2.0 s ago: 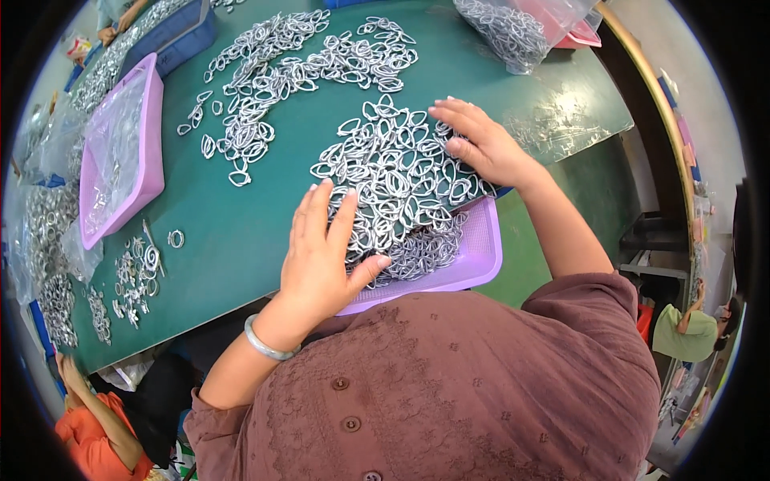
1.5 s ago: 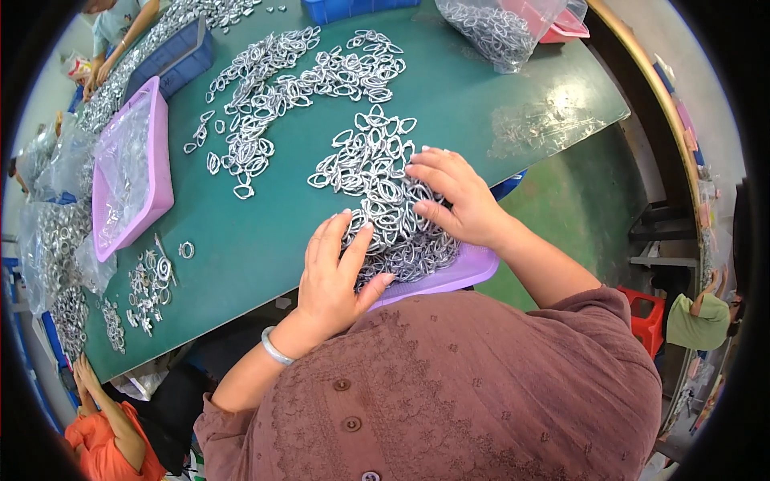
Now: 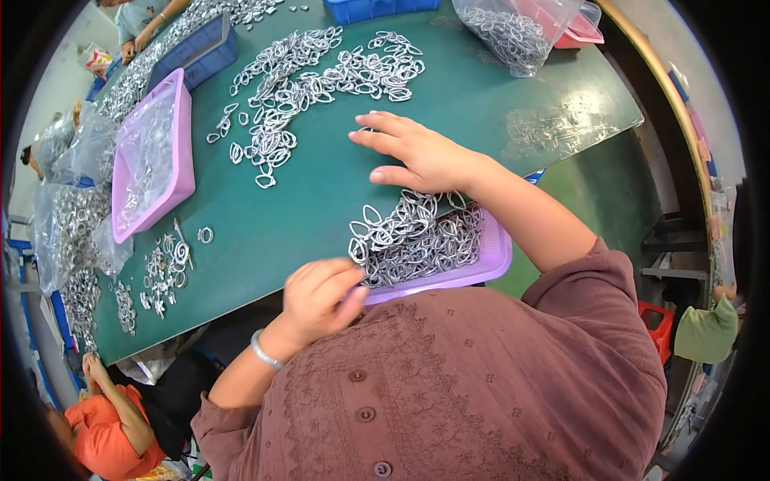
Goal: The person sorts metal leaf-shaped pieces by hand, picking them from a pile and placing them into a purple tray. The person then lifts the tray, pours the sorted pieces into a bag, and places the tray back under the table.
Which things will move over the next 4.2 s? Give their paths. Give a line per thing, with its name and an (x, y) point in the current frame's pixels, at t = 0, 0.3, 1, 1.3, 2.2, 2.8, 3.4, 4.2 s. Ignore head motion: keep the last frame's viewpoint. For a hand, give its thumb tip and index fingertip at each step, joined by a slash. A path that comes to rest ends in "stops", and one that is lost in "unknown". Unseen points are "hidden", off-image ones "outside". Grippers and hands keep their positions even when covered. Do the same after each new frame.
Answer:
purple perforated plastic tray: (427, 249) (427, 249) (425, 256) (449, 251) (599, 189) (548, 2) (573, 8) (569, 2)
clear plastic bag of metal pieces: (510, 30) (510, 30) (510, 30) (510, 30) outside outside (514, 2) (514, 26)
pile of metal leaf-shaped pieces: (403, 225) (391, 236) (398, 262) (438, 254) (593, 195) (553, 16) (578, 18) (568, 7)
left hand: (365, 291)/(362, 273) (326, 294)/(323, 288) (359, 281)/(368, 259) (375, 289)/(390, 260) outside (500, 55)/(493, 52) (526, 54)/(525, 52) outside/(477, 1)
right hand: (375, 182)/(356, 140) (385, 239)/(355, 207) (421, 268)/(401, 258) (513, 218)/(497, 212) (657, 265)/(641, 223) (653, 48)/(621, 24) (638, 16)/(633, 13) (623, 1)/(625, 4)

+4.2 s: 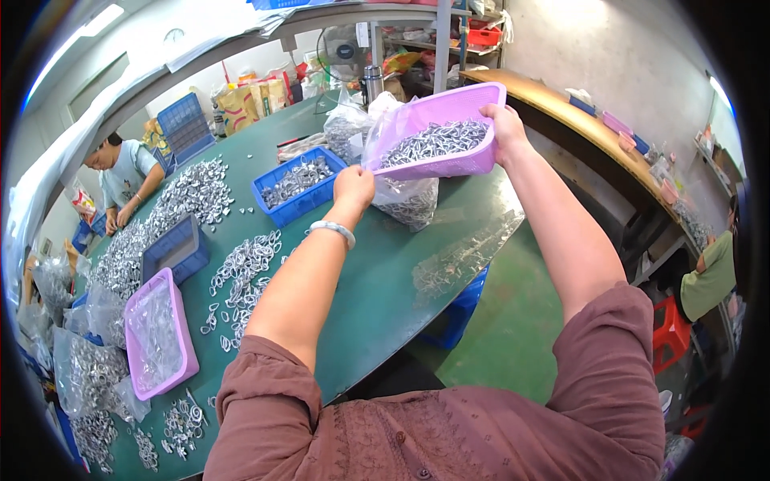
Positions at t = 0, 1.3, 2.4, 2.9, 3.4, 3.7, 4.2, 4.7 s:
purple perforated plastic tray: (437, 136) (412, 68) (501, 337) (413, 363) (371, 400) stops
pile of metal leaf-shaped pieces: (249, 279) (249, 279) (249, 279) (249, 279) (249, 279) (249, 279) (254, 294) (267, 289)
left hand: (370, 170)/(368, 178) (378, 113)/(385, 117) (320, 438)/(335, 437) (320, 418)/(326, 403) (321, 436)/(314, 415) (271, 420)/(279, 419) (235, 290)/(208, 281) (240, 268)/(234, 252)
right hand: (473, 105)/(481, 100) (449, 46)/outside (541, 312)/(528, 316) (455, 329)/(445, 328) (413, 355)/(408, 346) (377, 303)/(374, 291) (233, 261)/(229, 234) (237, 275)/(228, 258)

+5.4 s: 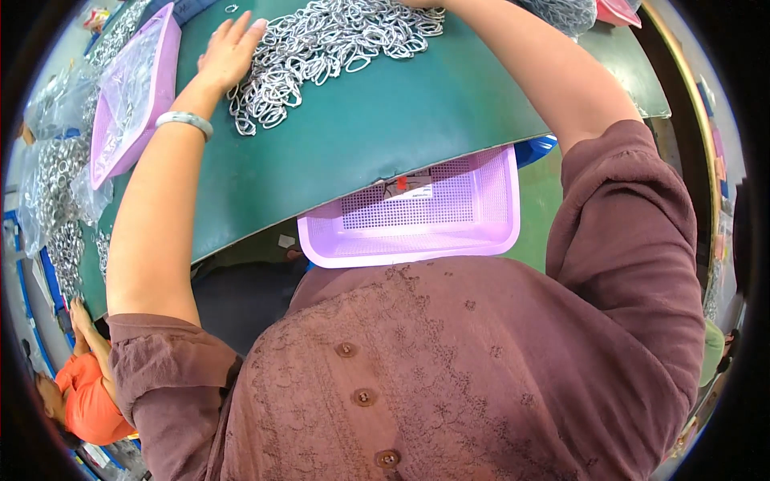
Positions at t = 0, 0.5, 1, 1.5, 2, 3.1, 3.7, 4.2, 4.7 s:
pile of metal leaf-shaped pieces: (325, 42) (340, 51) (346, 45) (359, 47) (361, 47) (355, 54) (325, 64) (330, 56) (327, 58)
left hand: (260, 24)/(245, 8) (274, 37)/(268, 22) (310, 44)/(284, 24) (326, 73)/(301, 32) (333, 82)/(303, 35) (319, 73)/(299, 35) (308, 107)/(291, 59) (321, 144)/(325, 98) (306, 158)/(304, 117)
right hand: outside outside (376, 1)/outside (373, 9)/outside (348, 4)/outside (283, 36)/(274, 32) (341, 82)/(303, 51) (393, 95)/(357, 73) (405, 106)/(379, 86)

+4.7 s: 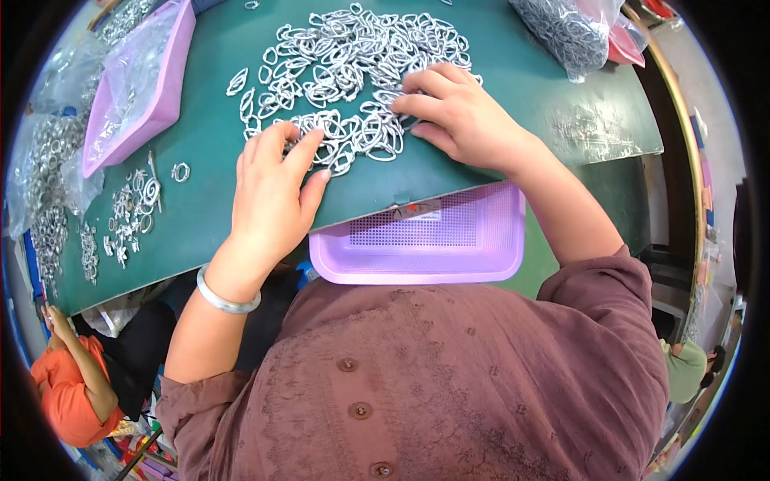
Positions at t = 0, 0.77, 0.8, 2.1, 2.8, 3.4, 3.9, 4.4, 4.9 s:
left hand: (315, 173)/(318, 130) (324, 207)/(328, 188) (324, 207)/(328, 190) (356, 189)/(355, 162) (357, 194)/(360, 164) (361, 200)/(365, 171) (368, 209)/(371, 178) (366, 199)/(366, 165) (359, 191)/(369, 168)
right hand: (418, 130)/(397, 107) (401, 169)/(402, 153) (399, 169)/(399, 153) (406, 167)/(396, 156) (404, 162)/(413, 142) (416, 164)/(416, 157) (427, 171)/(424, 163) (420, 162)/(411, 150) (404, 166)/(400, 152)

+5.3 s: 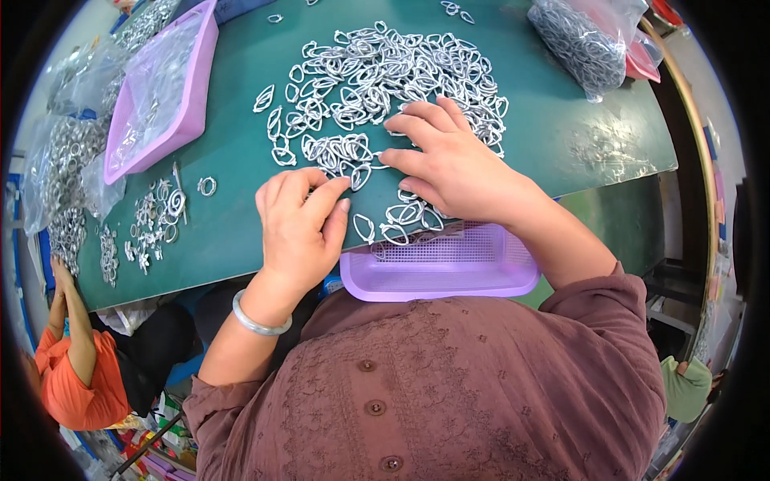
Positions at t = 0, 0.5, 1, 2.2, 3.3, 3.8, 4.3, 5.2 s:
left hand: (338, 203)/(344, 181) (359, 216)/(369, 197) (345, 211)/(353, 187) (333, 174)/(333, 144) (362, 178)/(358, 168) (307, 186)/(308, 169) (333, 198)/(339, 187) (312, 217)/(312, 198)
right hand: (407, 183)/(402, 166) (403, 201)/(380, 176) (393, 179)/(385, 161) (379, 155)/(372, 147) (373, 155)/(374, 155) (423, 200)/(424, 186) (376, 149)/(375, 147) (385, 165)/(371, 153)

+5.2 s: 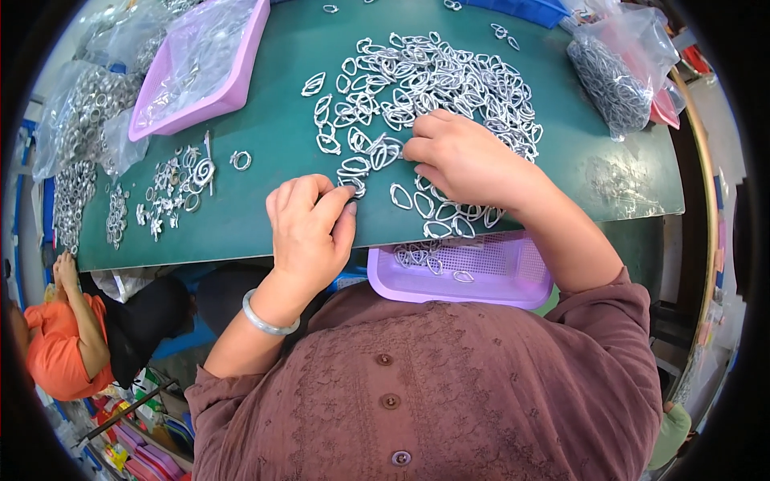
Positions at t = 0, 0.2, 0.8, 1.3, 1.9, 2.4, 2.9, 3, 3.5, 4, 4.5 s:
left hand: (345, 208)/(350, 190) (350, 213)/(354, 197) (355, 210)/(355, 204) (342, 199)/(338, 197) (386, 229)/(392, 220) (382, 177)/(381, 163) (379, 204)/(382, 200) (380, 207)/(385, 201) (386, 184)/(389, 163) (379, 190)/(390, 164) (362, 187)/(374, 157)
right hand: (423, 170)/(412, 156) (423, 167)/(418, 156) (421, 209)/(413, 199) (400, 221)/(407, 217) (429, 194)/(424, 183) (426, 179)/(418, 174) (425, 166)/(415, 155) (426, 167)/(416, 158) (430, 171)/(434, 155) (433, 184)/(432, 168) (414, 171)/(404, 166)

